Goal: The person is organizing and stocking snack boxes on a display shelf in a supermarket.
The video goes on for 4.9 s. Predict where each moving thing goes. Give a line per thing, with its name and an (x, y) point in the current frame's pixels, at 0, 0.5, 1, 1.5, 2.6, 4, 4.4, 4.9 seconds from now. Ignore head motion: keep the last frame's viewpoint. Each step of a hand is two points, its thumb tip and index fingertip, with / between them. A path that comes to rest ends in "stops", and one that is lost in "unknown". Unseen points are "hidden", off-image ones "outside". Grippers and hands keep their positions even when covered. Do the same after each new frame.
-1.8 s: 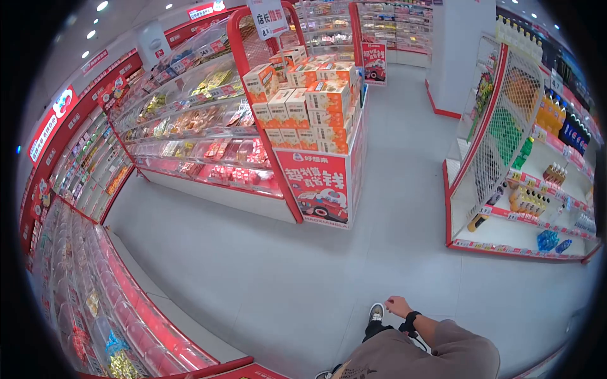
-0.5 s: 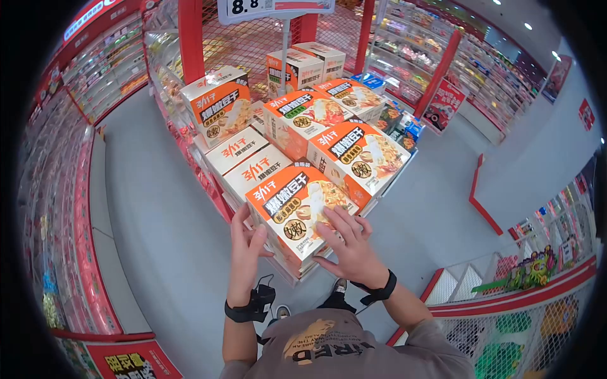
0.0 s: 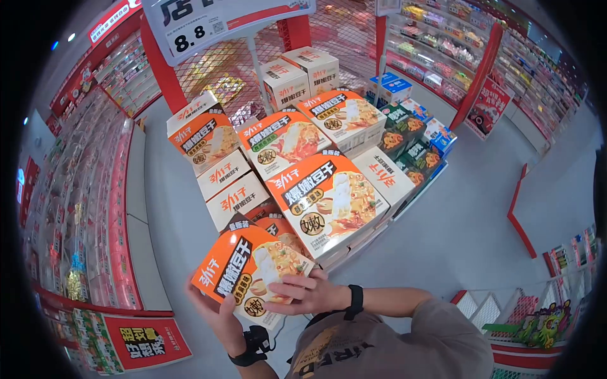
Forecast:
orange and white dried tofu box, brown label: (251, 273) (353, 293) (419, 109) (401, 130) stops
orange and white dried tofu box, brown label: (327, 204) (327, 204) (325, 203) (345, 224) (404, 92) stops
orange and white dried tofu box, green label: (280, 142) (280, 142) (280, 142) (280, 142) (280, 142) (284, 147) (276, 159) (246, 189)
left hand: (227, 294)/(195, 270) (299, 318)/(228, 271) (331, 253)/(327, 241) (352, 278)/(337, 268) (346, 243)/(331, 208) (271, 156)/(267, 180) (254, 169)/(264, 184) (221, 223)/(249, 207)
right hand: (280, 303)/(263, 306) (397, 299)/(422, 297) (428, 141)/(444, 116) (429, 171)/(419, 145) (428, 85)/(419, 91) (455, 107)/(450, 105) (378, 114)/(377, 136) (374, 115)/(378, 143)

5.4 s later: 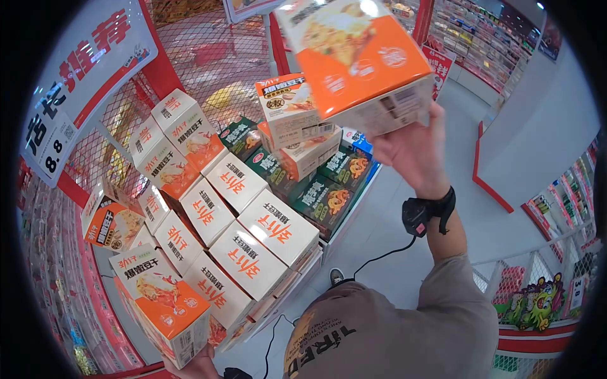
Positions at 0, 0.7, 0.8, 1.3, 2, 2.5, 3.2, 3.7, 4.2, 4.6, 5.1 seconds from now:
orange and white dried tofu box, green label: (161, 303) (195, 304) (196, 308) (321, 224) (364, 94) stops
orange and white dried tofu box, brown label: (356, 62) (364, 118) (362, 128) stops
orange and white dried tofu box, brown label: (109, 220) (109, 220) (109, 220) (109, 220) (109, 220) (109, 220) (114, 270) (301, 230) (341, 181) (335, 177) (332, 175)
left hand: (156, 349)/(164, 325) (181, 359)/(186, 335) (192, 361)/(190, 336) (271, 340)/(234, 288) (223, 319)/(197, 299) (90, 237)/(67, 229) (132, 301)/(81, 285) (178, 305)/(143, 276) (144, 279)/(143, 275) (166, 309)/(151, 294) (193, 327)/(195, 326)
right hand: (427, 95)/(371, 99) (385, 119)/(392, 124) (387, 115)/(385, 114) (374, 211)/(343, 179) (377, 97)/(385, 112) (400, 115)/(403, 101) (370, 194)/(366, 149) (353, 254)/(335, 165) (366, 202)/(365, 161) (362, 190)/(361, 154) (329, 262)/(319, 255)

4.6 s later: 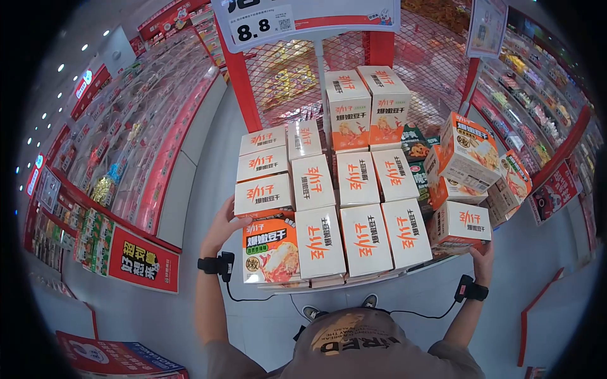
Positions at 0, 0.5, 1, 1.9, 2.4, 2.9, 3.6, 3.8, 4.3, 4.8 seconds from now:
orange and white dried tofu box, green label: (270, 249) (272, 251) (242, 274) (551, 163) (491, 122) (491, 130) stops
orange and white dried tofu box, green label: (320, 243) (320, 243) (320, 243) (320, 243) (320, 243) (320, 243) (310, 249) (303, 249) (305, 239) (511, 226)
left hand: (252, 222)/(243, 200) (260, 253)/(258, 253) (226, 292)/(214, 267) (260, 267)/(253, 262) (270, 267)/(270, 272) (282, 276)/(260, 252) (316, 292)/(308, 269) (283, 303)/(272, 275) (289, 284)/(289, 273) (257, 266)/(261, 254)
right hand: (469, 252)/(484, 225) (431, 286)/(431, 276) (386, 297)/(380, 288) (553, 197)/(549, 178) (518, 128)/(507, 130) (501, 194)/(502, 175) (304, 294)/(311, 252) (282, 300)/(293, 256) (286, 268)/(286, 243) (557, 273)/(552, 217)

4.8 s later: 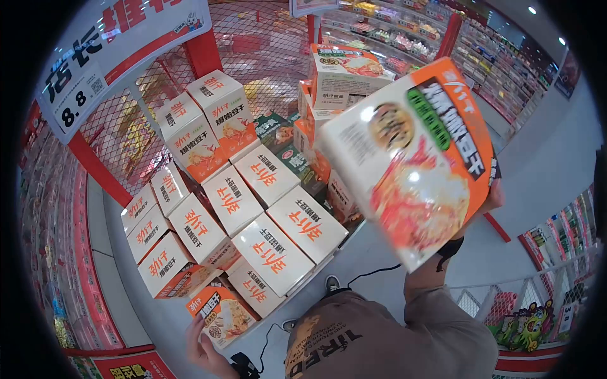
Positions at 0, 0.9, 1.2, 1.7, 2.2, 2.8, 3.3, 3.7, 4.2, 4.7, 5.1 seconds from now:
orange and white dried tofu box, green label: (413, 161) (409, 97) (412, 101) stops
orange and white dried tofu box, brown label: (220, 311) (220, 311) (215, 312) (215, 314) (198, 336) (262, 242) (268, 226) (270, 222) (277, 217) (269, 238) (269, 238)
orange and white dried tofu box: (169, 266) (169, 266) (169, 266) (169, 266) (169, 266) (169, 266) (169, 269) (176, 289) (222, 323) stops
orange and white dried tofu box, brown label: (148, 234) (148, 234) (148, 234) (148, 234) (148, 234) (148, 234) (148, 234) (148, 234) (148, 234) (157, 241) (166, 249)
left hand: (201, 335)/(196, 321) (211, 324)/(214, 321) (209, 326)/(213, 319) (211, 330)/(213, 323) (188, 368)/(185, 344) (210, 302)/(195, 282) (173, 289)/(138, 267) (194, 310)/(151, 300) (238, 345)/(193, 320) (163, 265)/(129, 236) (167, 272)/(139, 239)
right hand: (496, 180)/(458, 128) (434, 102)/(432, 107) (437, 105)/(431, 108) (435, 107)/(428, 106) (443, 178)/(414, 157) (320, 269)/(308, 229) (332, 224)/(329, 183) (338, 211)/(335, 177) (342, 205)/(344, 180) (368, 206)/(366, 181) (389, 219)/(390, 195)

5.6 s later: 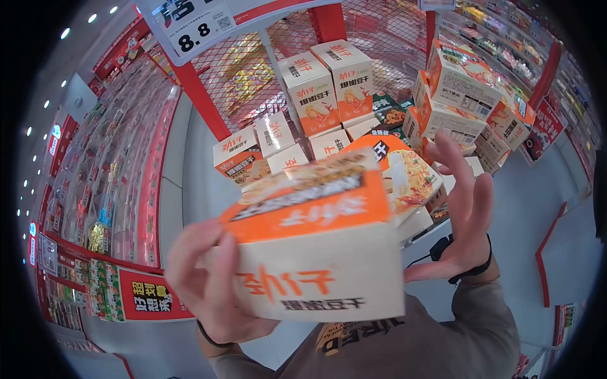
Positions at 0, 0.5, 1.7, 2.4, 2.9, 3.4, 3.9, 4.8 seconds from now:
orange and white dried tofu box, brown label: (313, 237) (416, 147) (423, 143) (418, 143) (419, 148) (414, 149) (426, 148) (426, 148)
orange and white dried tofu box, brown label: (241, 156) (241, 156) (215, 163) (270, 141) (322, 120) stops
left hand: (294, 280)/(232, 231) (226, 155)/(200, 139) (198, 227)/(114, 169) (267, 159)/(221, 121) (315, 131)/(280, 99) (241, 175)/(233, 160) (256, 186)/(246, 168) (253, 182)/(241, 161)
right hand: (405, 275)/(454, 181) (446, 193)/(466, 141) (447, 193)/(464, 155) (435, 199)/(455, 159) (438, 206)/(448, 164) (476, 224)/(480, 178) (351, 328)/(372, 294) (291, 294)/(269, 254)

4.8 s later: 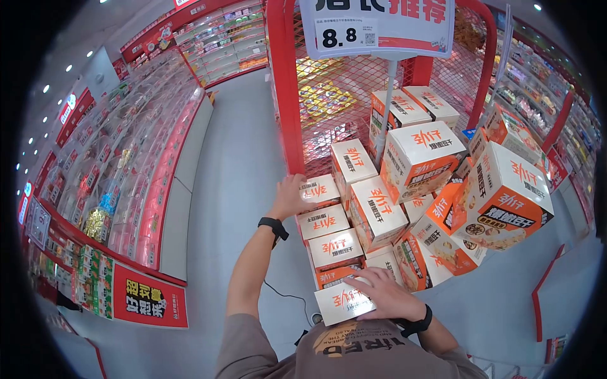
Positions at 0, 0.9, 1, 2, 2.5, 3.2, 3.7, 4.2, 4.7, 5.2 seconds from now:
orange and white dried tofu box, brown label: (319, 190) (374, 230) (370, 238) (256, 200) (303, 181) (318, 197) stops
orange and white dried tofu box, brown label: (322, 222) (322, 222) (322, 222) (322, 222) (322, 222) (322, 222) (324, 222) (322, 222) (292, 211) (328, 255)
left hand: (315, 204)/(304, 180) (354, 338)/(364, 325) (348, 333)/(362, 317) (259, 229)/(227, 191) (303, 197)/(275, 170) (308, 233)/(293, 209) (309, 247)/(299, 217) (310, 245)/(298, 215) (281, 239)/(243, 208) (349, 314)/(364, 316)
right hand: (361, 319)/(348, 280) (351, 303)/(348, 255) (351, 300)/(350, 251) (358, 283)/(360, 239) (371, 294)/(367, 264) (371, 293)/(367, 265) (368, 296)/(363, 270) (367, 294)/(365, 271) (370, 291)/(366, 266) (372, 269)/(356, 237)

